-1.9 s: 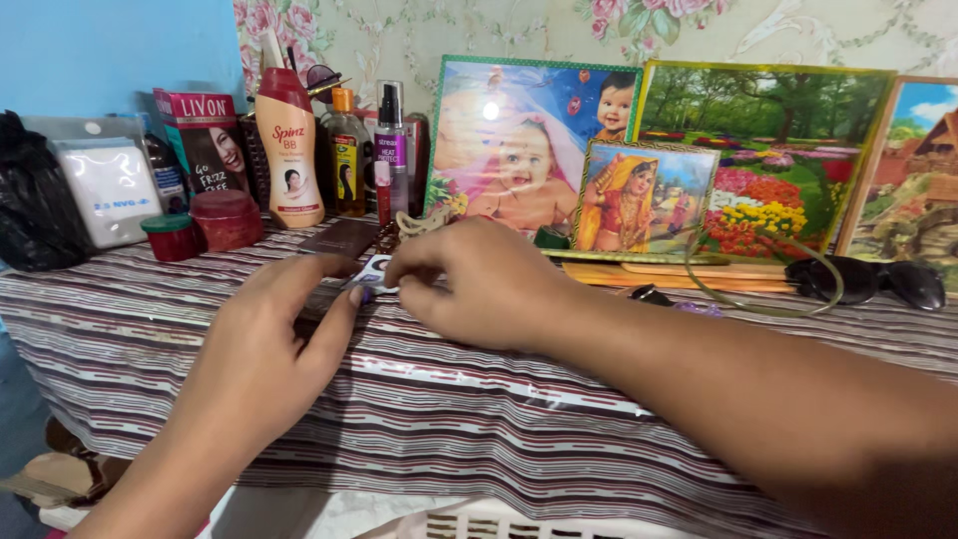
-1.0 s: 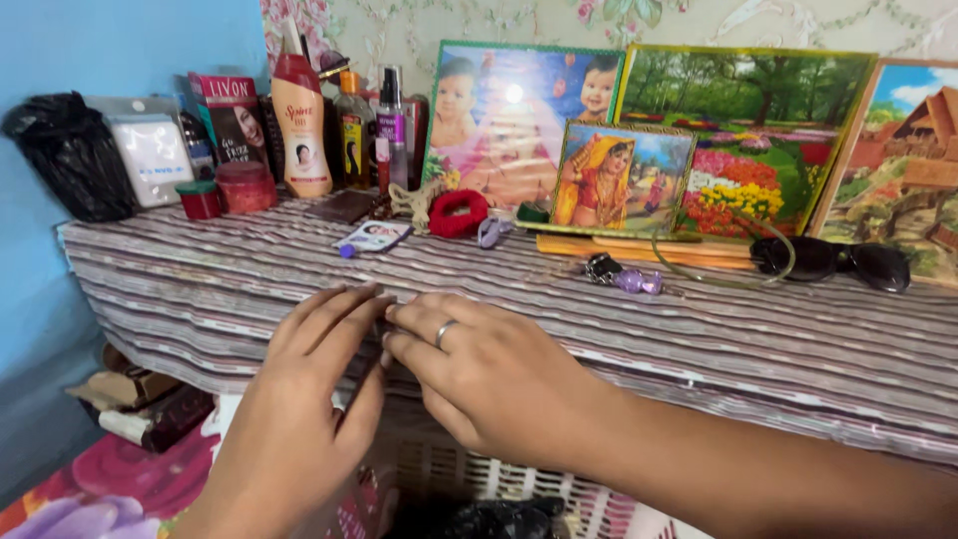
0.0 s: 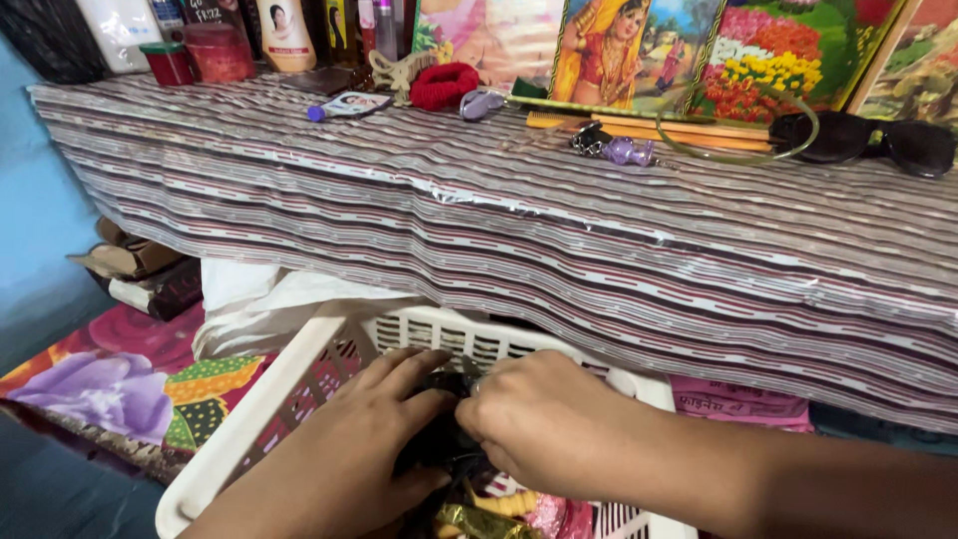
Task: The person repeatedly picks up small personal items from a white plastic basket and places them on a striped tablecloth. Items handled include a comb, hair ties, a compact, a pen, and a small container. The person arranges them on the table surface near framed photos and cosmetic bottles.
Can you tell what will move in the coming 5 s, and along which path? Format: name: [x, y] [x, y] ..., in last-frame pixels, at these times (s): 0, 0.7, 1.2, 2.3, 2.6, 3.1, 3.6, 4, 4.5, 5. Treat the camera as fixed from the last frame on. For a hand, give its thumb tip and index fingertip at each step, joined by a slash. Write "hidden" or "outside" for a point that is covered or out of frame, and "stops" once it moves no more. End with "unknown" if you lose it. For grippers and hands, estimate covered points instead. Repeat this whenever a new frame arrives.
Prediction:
blue pen: hidden hidden hidden [420, 389] [400, 344] [303, 179] [274, 52] [159, 41] [194, 50] [206, 50]
crumpled black plastic bag: [442, 434] [447, 417] [437, 428] [411, 410] stops
left hand: [436, 482]/[447, 404] [434, 483]/[438, 412] [427, 470]/[443, 364] [374, 384]/[403, 362] [397, 369]/[395, 332] [282, 228]/[281, 172] [238, 118]/[227, 88] [151, 87]/[141, 57] [186, 77]/[177, 68] [198, 78]/[172, 80]
right hand: [495, 446]/[496, 439] [508, 448]/[481, 423] [495, 440]/[464, 409] [464, 416]/[456, 382] [434, 372]/[423, 325] [375, 229]/[361, 187] [377, 90]/[358, 49] [348, 120]/[345, 69] [327, 118]/[327, 107] [328, 119]/[328, 113]

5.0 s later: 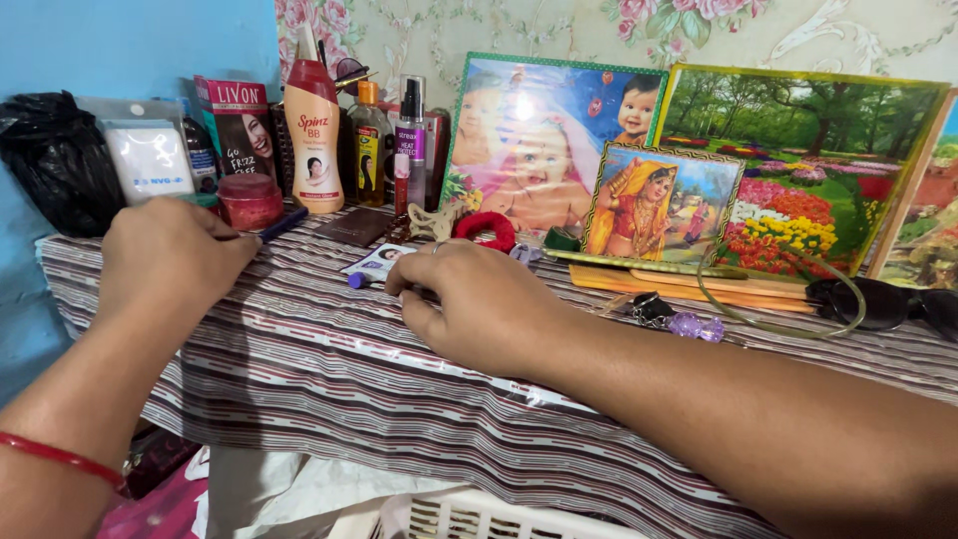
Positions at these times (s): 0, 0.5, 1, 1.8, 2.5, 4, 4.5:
blue pen: [275, 226] [275, 223] [265, 258] stops
left hand: [253, 240]/[225, 240] [246, 237]/[233, 220] [253, 233]/[230, 234] [352, 316]/[343, 312] [430, 509]/[444, 452] outside outside
right hand: [406, 307]/[401, 295] [405, 304]/[394, 287] [393, 312]/[386, 301] [397, 366]/[384, 323] outside/[460, 532] outside outside

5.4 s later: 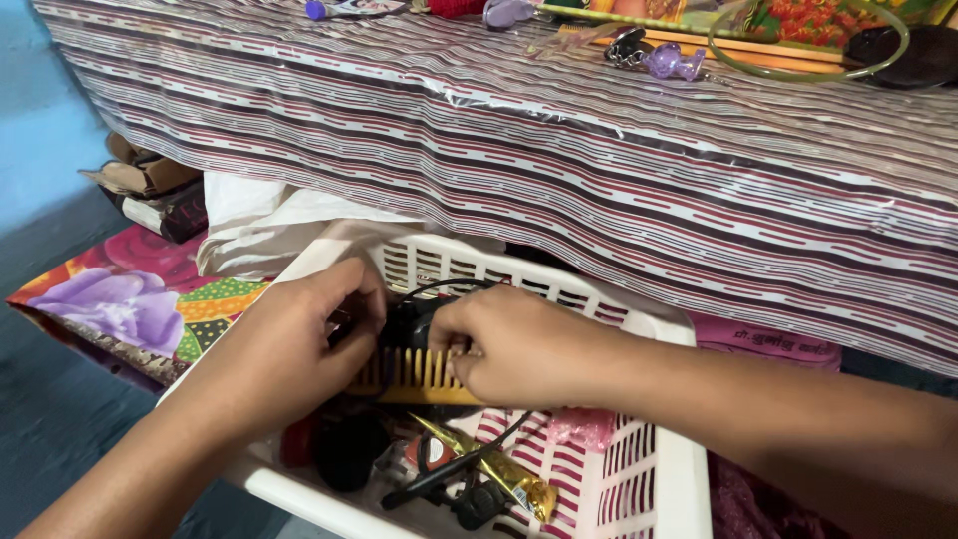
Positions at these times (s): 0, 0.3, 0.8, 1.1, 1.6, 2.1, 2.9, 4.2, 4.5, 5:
wooden wide-tooth comb: [419, 380] [417, 369] [416, 363] [416, 365] [434, 340] [410, 339] [412, 373] [432, 316] [407, 292] [418, 245]
blue hair tie: hidden [383, 358] [375, 337] [374, 340] [380, 284] [368, 276] [347, 304] hidden [405, 390] [405, 390]
left hand: [371, 343]/[376, 305] [379, 310]/[380, 293] [360, 306]/[381, 295] [362, 298]/[390, 288] [395, 312]/[407, 275] [341, 272]/[363, 256] [336, 288]/[361, 277] [377, 298]/[379, 270] [347, 226]/[345, 230] [334, 191]/[295, 167]
right hand: [465, 368]/[446, 354] [460, 353]/[455, 336] [456, 323]/[453, 327] [454, 319]/[449, 329] [460, 304]/[452, 305] [463, 313]/[452, 310] [402, 411]/[383, 341] [424, 278]/[406, 259] [417, 360]/[429, 259] [466, 338]/[458, 267]

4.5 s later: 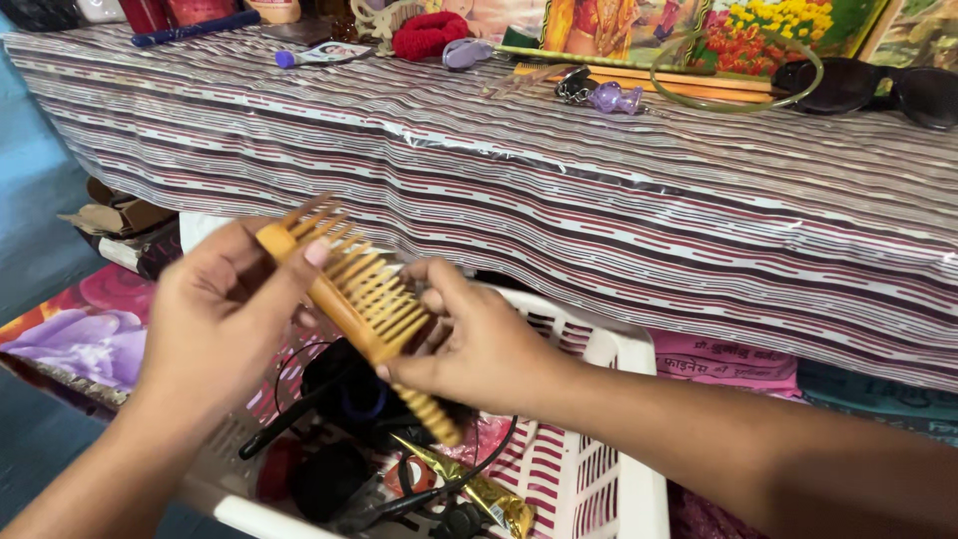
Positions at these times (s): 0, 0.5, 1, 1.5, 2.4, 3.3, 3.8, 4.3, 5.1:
wooden wide-tooth comb: [359, 311] [359, 266] [458, 178] [625, 75] [690, 105] [684, 95] [684, 89] [674, 96] [645, 93]
left hand: [316, 253]/[315, 256] [302, 221]/[266, 199] [340, 170]/[347, 159] [491, 107]/[496, 73] [594, 128]/[606, 114] [591, 101]/[579, 101] [587, 74]/[578, 69] [591, 103]/[580, 101] [582, 105]/[570, 96]
right hand: [384, 375]/[396, 280] [428, 352]/[421, 287] [556, 236]/[538, 178] [717, 117]/[702, 70] [735, 131]/[720, 106] [758, 126]/[715, 113] [753, 129]/[712, 119] [660, 129]/[629, 93] [625, 100]/[602, 80]

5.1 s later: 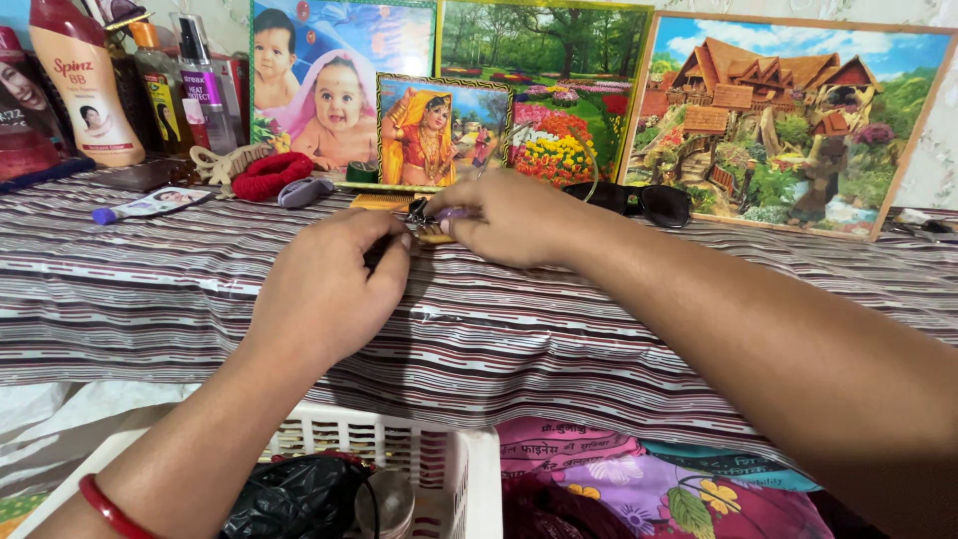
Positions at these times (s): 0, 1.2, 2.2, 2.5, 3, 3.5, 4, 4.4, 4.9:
wooden wide-tooth comb: [437, 238] [437, 238] [437, 238] [439, 221] [458, 227] [465, 226] [525, 228] stops
purple keychain with nail clipper: [428, 216] [328, 176] [336, 203] [361, 209] stops
left hand: [403, 243]/[397, 233] [343, 211]/[340, 207] [270, 217]/[311, 199] [313, 228]/[311, 212] [319, 231]/[335, 205] [316, 230]/[328, 209] [306, 226]/[324, 187] [288, 239]/[302, 216] [227, 340]/[241, 272]
right hand: [450, 227]/[433, 210] [346, 162]/[336, 129] [374, 214]/[354, 201] [430, 240]/[470, 230] [430, 242]/[430, 216] [491, 224]/[443, 215] [464, 210]/[442, 190] [373, 232]/[353, 212] [293, 301]/[268, 276]

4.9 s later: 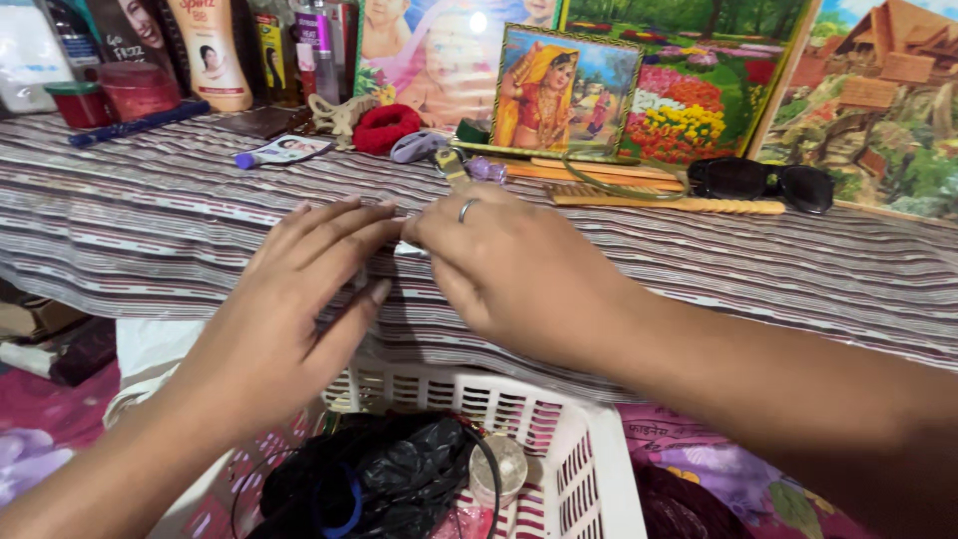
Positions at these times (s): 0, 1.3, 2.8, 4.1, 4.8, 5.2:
small round red container: hidden outside outside [238, 336] [112, 111] [143, 109]
crumpled black plastic bag: [367, 476] [337, 460] [390, 446] [390, 446] [390, 446] hidden
left hand: [378, 296]/[393, 227] [308, 521]/[312, 494] outside/[343, 520] [239, 358]/[251, 327] [116, 142]/[117, 102] [159, 127]/[150, 104]
right hand: [442, 262]/[417, 233] [379, 522]/[366, 504] outside [290, 355]/[271, 301] [179, 206]/[170, 176] [166, 161]/[167, 150]

